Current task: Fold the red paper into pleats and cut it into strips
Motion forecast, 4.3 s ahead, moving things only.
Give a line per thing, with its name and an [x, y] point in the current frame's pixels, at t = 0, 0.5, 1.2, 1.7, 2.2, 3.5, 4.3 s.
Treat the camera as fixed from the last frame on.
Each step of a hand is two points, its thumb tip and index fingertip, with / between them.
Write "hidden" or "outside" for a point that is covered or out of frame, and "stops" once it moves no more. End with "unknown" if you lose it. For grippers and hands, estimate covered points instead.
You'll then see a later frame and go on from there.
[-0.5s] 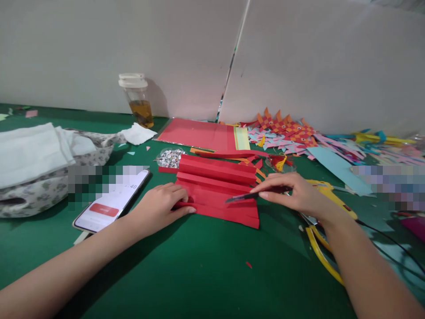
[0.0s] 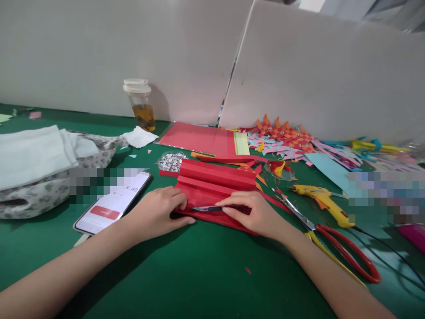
pink craft knife: [220, 207] [225, 204] [226, 215] [232, 208] [231, 205] [221, 205] [243, 193]
left hand: [192, 216]/[180, 211] [185, 212]/[180, 212] [194, 223]/[190, 223] [194, 223]/[191, 222] [192, 220]/[194, 216] [186, 221]/[185, 221] [187, 221]/[183, 221]
right hand: [227, 208]/[216, 204] [234, 205]/[226, 203] [229, 219]/[224, 215] [236, 208]/[232, 208] [230, 203]/[224, 204] [221, 205]/[217, 204] [245, 190]/[243, 191]

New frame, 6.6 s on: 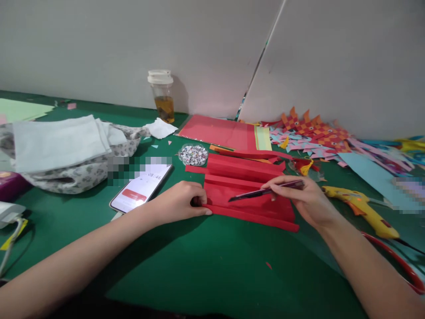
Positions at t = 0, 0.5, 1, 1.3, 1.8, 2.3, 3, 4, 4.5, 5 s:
pleated red paper sheet: [247, 190] [247, 189] [254, 190] [254, 190] [247, 191] [245, 191] [244, 189] [262, 204] stops
pink craft knife: [267, 191] [243, 198] [265, 198] [262, 197] [256, 200] [252, 201] [250, 199] [261, 199] [262, 202] [264, 202]
red paper strip: [234, 178] [234, 178] [243, 182] [243, 182] [237, 182] [236, 181] [233, 181] [254, 191] stops
left hand: [210, 211]/[202, 209] [211, 212]/[202, 209] [209, 212]/[202, 210] [218, 223]/[217, 211] [203, 211]/[202, 207] [209, 210]/[205, 208] [210, 210]/[205, 208] [208, 210]/[211, 213] stops
right hand: [268, 187]/[264, 189] [245, 194]/[240, 197] [267, 191]/[264, 195] [265, 191]/[261, 195] [259, 194]/[256, 198] [253, 198]/[249, 200] [256, 195]/[250, 197] [265, 195]/[259, 199] [265, 199]/[260, 203] [266, 199]/[261, 202]

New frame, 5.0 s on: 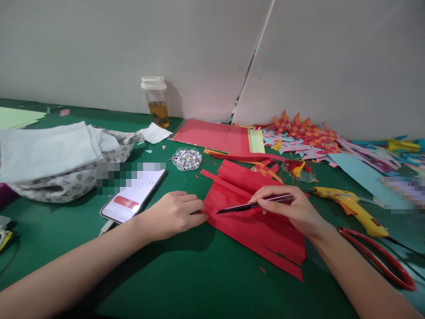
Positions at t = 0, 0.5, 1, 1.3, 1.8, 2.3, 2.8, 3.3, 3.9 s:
pink craft knife: [256, 205] [257, 206] [252, 206] [260, 206] [267, 209] [248, 215] [249, 219] [245, 218] [249, 222]
left hand: [201, 214]/[206, 216] [200, 214]/[204, 217] [200, 214]/[203, 217] [201, 214]/[203, 217] [203, 217]/[209, 216] [204, 222]/[204, 222] [205, 226]/[203, 220] [202, 226]/[202, 220] [204, 225]/[195, 224]
right hand: [258, 202]/[253, 205] [258, 203]/[254, 208] [257, 202]/[252, 207] [261, 200]/[259, 208] [250, 199]/[239, 208] [225, 210]/[222, 208] [221, 214]/[222, 214] [220, 216]/[218, 214] [222, 219]/[219, 218]

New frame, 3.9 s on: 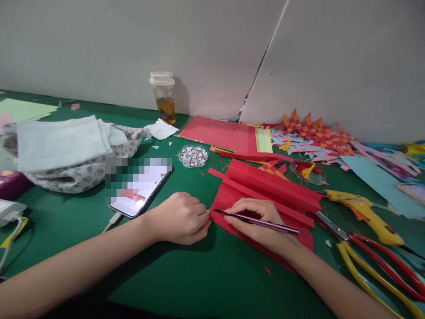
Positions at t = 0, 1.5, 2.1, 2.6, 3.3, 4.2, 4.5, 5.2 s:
pink craft knife: [256, 222] [253, 216] [269, 221] [264, 219] [263, 220] [265, 218] [267, 219] [266, 224]
red paper strip: [257, 246] [257, 245] [259, 245] [259, 245] [260, 247] [261, 261] stops
left hand: [209, 222]/[201, 221] [211, 222]/[200, 221] [210, 221]/[199, 221] [210, 222]/[208, 216] [210, 225]/[212, 217] [211, 222]/[215, 211] [210, 221]/[215, 211] [212, 223]/[217, 208]
right hand: [228, 217]/[225, 216] [226, 213]/[225, 215] [238, 218]/[241, 222] [233, 215]/[234, 217] [234, 214]/[237, 218] [236, 215]/[237, 217] [238, 218]/[240, 220] [237, 218]/[238, 222]

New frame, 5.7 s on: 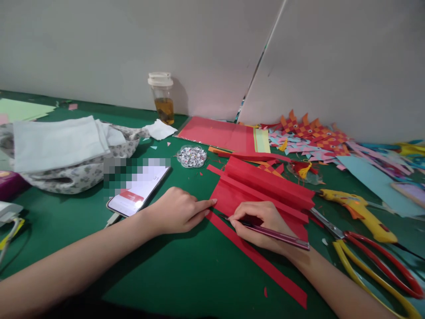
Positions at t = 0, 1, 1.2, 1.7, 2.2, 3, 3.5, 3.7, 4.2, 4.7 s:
pleated red paper sheet: [262, 198] [263, 199] [261, 198] [254, 191] [252, 190] [243, 186] [245, 182] [245, 176] [203, 140] [192, 181]
pink craft knife: [268, 232] [262, 234] [260, 241] [261, 234] [262, 229] [258, 233] [256, 232] [260, 257] [268, 233] [274, 231]
red paper strip: [256, 256] [255, 256] [255, 252] [241, 232] [243, 225] [262, 199] [262, 201] [240, 200] [233, 197] [247, 205]
red paper strip: [254, 191] [253, 191] [253, 190] [246, 184] [248, 183] [238, 180] [240, 177] [240, 173] [249, 172] [245, 153]
left hand: [206, 213]/[214, 202] [205, 211]/[213, 202] [205, 210]/[215, 199] [201, 202]/[208, 190] [206, 215]/[213, 207] [199, 195]/[202, 178] [200, 194]/[205, 194] [202, 195]/[203, 196] [213, 189]/[215, 188] [226, 220]/[228, 206]
right hand: [236, 222]/[235, 228] [229, 215]/[230, 223] [228, 217]/[232, 227] [233, 210]/[230, 210] [233, 209]/[229, 204] [241, 209]/[235, 207] [238, 212]/[237, 205] [236, 233]/[233, 232] [244, 206]/[248, 208] [238, 203]/[259, 209]

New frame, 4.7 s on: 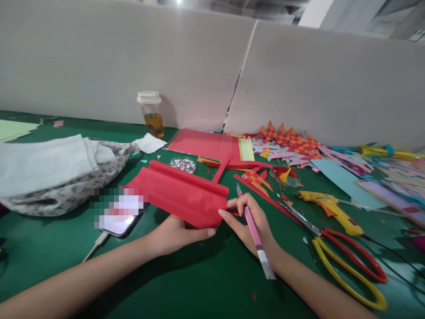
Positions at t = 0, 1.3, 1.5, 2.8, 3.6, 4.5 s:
pleated red paper sheet: [181, 193] [216, 190] [217, 194] [221, 195] stops
pink craft knife: [255, 234] [282, 192] [304, 207] [249, 201] [272, 188] [285, 184]
red paper strip: [231, 212] [255, 178] stops
left hand: [213, 228]/[215, 214] [191, 199]/[193, 190] [191, 206]/[193, 195] [199, 220]/[198, 220] [197, 219]/[200, 218] [195, 219]/[196, 218]
right hand: [224, 211]/[242, 214] [263, 185]/[280, 181] [284, 182]/[290, 180] [227, 203]/[234, 208] [251, 187]/[259, 195] [263, 183]/[272, 192]

